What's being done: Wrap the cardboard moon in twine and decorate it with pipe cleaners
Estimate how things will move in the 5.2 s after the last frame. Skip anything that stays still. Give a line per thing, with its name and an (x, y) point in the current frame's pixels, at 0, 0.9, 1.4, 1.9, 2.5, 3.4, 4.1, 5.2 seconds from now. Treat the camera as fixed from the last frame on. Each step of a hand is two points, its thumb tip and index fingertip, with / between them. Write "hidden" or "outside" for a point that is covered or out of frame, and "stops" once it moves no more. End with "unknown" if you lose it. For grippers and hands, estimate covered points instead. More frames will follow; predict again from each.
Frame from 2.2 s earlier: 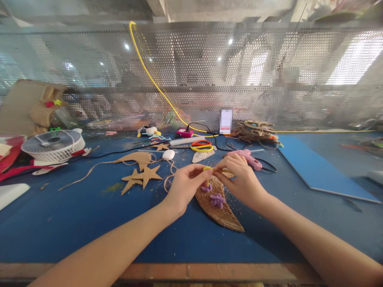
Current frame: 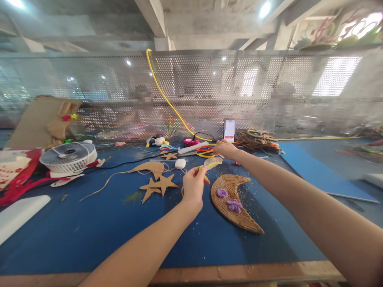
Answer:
yellow pipe cleaner: (208, 168) (189, 165) (190, 166) (192, 166) (192, 167) (193, 166) (194, 167) (196, 164)
left hand: (207, 166)/(206, 170) (187, 168)/(187, 169) (188, 169)/(189, 170) (190, 169)/(191, 170) (191, 169)/(192, 170) (191, 169)/(192, 170) (192, 168)/(192, 169) (197, 161)/(195, 166)
right hand: (216, 153)/(216, 154) (177, 150)/(178, 146) (188, 140)/(189, 137) (217, 153)/(217, 151) (212, 151)/(214, 153) (209, 155)/(209, 153) (218, 151)/(218, 150) (317, 204)/(291, 200)

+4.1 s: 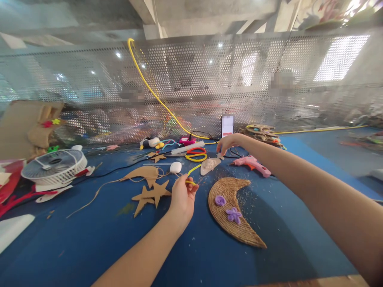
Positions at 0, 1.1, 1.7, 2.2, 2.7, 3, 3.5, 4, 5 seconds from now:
yellow pipe cleaner: (189, 175) (191, 172) (196, 172) (195, 171) (195, 172) (195, 171) (202, 171) stops
pink hot glue gun: (251, 163) (251, 163) (251, 164) (251, 161) (251, 156) (254, 155) (251, 156) (253, 156) (248, 157)
left hand: (187, 176)/(187, 178) (191, 169)/(189, 174) (197, 169)/(193, 173) (194, 170)/(193, 174) (195, 169)/(194, 173) (194, 169)/(193, 173) (203, 170)/(201, 171) stops
right hand: (216, 152)/(215, 150) (329, 224)/(297, 213) (252, 170)/(245, 166) (252, 167)/(248, 164) (251, 162)/(257, 157) (252, 162)/(258, 164) (251, 160)/(256, 164) (254, 160)/(257, 162) (253, 164)/(247, 159)

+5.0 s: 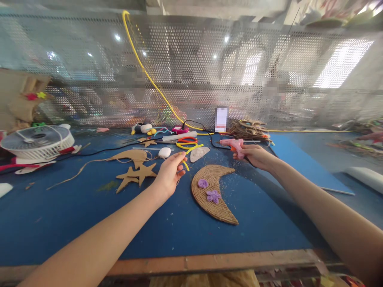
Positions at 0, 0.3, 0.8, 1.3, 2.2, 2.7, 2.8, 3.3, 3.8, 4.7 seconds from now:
yellow pipe cleaner: (186, 155) (188, 155) (188, 154) (190, 157) (214, 171) (214, 169) (214, 168) (214, 167) (209, 168) (207, 172)
pink hot glue gun: (235, 146) (228, 141) (229, 141) (232, 147) (236, 148) stops
left hand: (187, 153)/(186, 155) (188, 154)/(186, 156) (189, 154)/(187, 157) (190, 155)/(189, 158) (217, 174)/(214, 170) (218, 176)/(215, 176) (218, 174)/(214, 174) (216, 170)/(213, 171) (214, 172)/(212, 176) (215, 175)/(213, 180)
right hand: (238, 153)/(234, 149) (230, 146)/(226, 141) (228, 144)/(231, 146) (225, 149)/(227, 149) (221, 171)/(217, 172) (222, 171)/(220, 172) (221, 172)/(221, 174) (220, 172)/(218, 171) (217, 174)/(215, 173) (222, 175)/(216, 174)

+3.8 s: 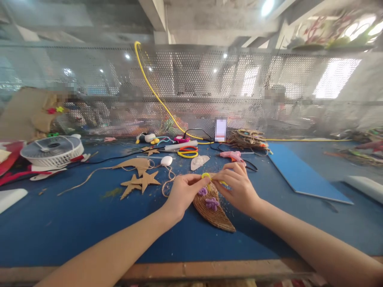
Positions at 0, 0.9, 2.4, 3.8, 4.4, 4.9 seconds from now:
left hand: (211, 178)/(210, 182) (212, 181)/(211, 187) (214, 179)/(217, 178) (215, 187)/(216, 185) (216, 185)/(207, 164) (212, 188)/(213, 167)
right hand: (214, 180)/(212, 180) (218, 181)/(213, 180) (219, 173)/(220, 179) (216, 175)/(214, 173) (214, 180)/(213, 183) (214, 180)/(215, 185)

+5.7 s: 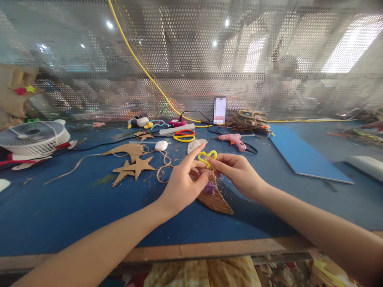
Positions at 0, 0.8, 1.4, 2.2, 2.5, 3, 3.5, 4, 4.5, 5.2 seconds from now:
left hand: (209, 173)/(206, 145) (208, 165)/(208, 148) (210, 168)/(210, 151) (207, 165)/(207, 166) (208, 165)/(208, 166) (205, 165)/(206, 167) (206, 174)/(208, 177) (203, 166)/(205, 169) (205, 165)/(205, 167) (204, 162)/(206, 168)
right hand: (211, 162)/(208, 168) (215, 157)/(209, 161) (214, 159)/(210, 163) (208, 167)/(205, 167) (209, 163)/(207, 168) (207, 168)/(206, 172) (212, 164)/(207, 167) (211, 166)/(205, 161) (206, 170)/(203, 172) (207, 169)/(203, 167)

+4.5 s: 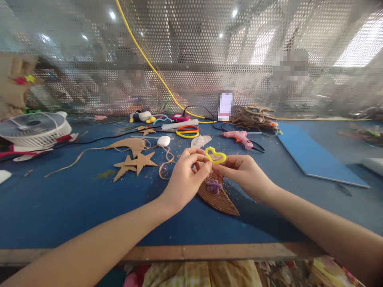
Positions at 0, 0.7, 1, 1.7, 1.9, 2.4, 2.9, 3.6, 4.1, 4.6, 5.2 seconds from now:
yellow pipe cleaner: (215, 156) (215, 156) (216, 155) (218, 154) (220, 152) (217, 153) (211, 159) (210, 167) (214, 166) (212, 165) (212, 160)
left hand: (211, 163)/(211, 165) (210, 160)/(212, 166) (213, 162)/(213, 165) (209, 162)/(211, 162) (209, 161)/(213, 160) (220, 172)/(216, 163) (210, 166)/(210, 165) (209, 160)/(212, 172) (204, 168)/(216, 156) (210, 166)/(212, 166) (215, 170)/(214, 147)
right hand: (212, 168)/(209, 170) (213, 167)/(208, 164) (215, 161)/(215, 167) (217, 160)/(216, 165) (220, 157)/(220, 165) (217, 160)/(216, 166) (215, 163)/(213, 163) (215, 167)/(216, 153) (220, 161)/(229, 150) (217, 165)/(235, 160) (220, 162)/(238, 159)

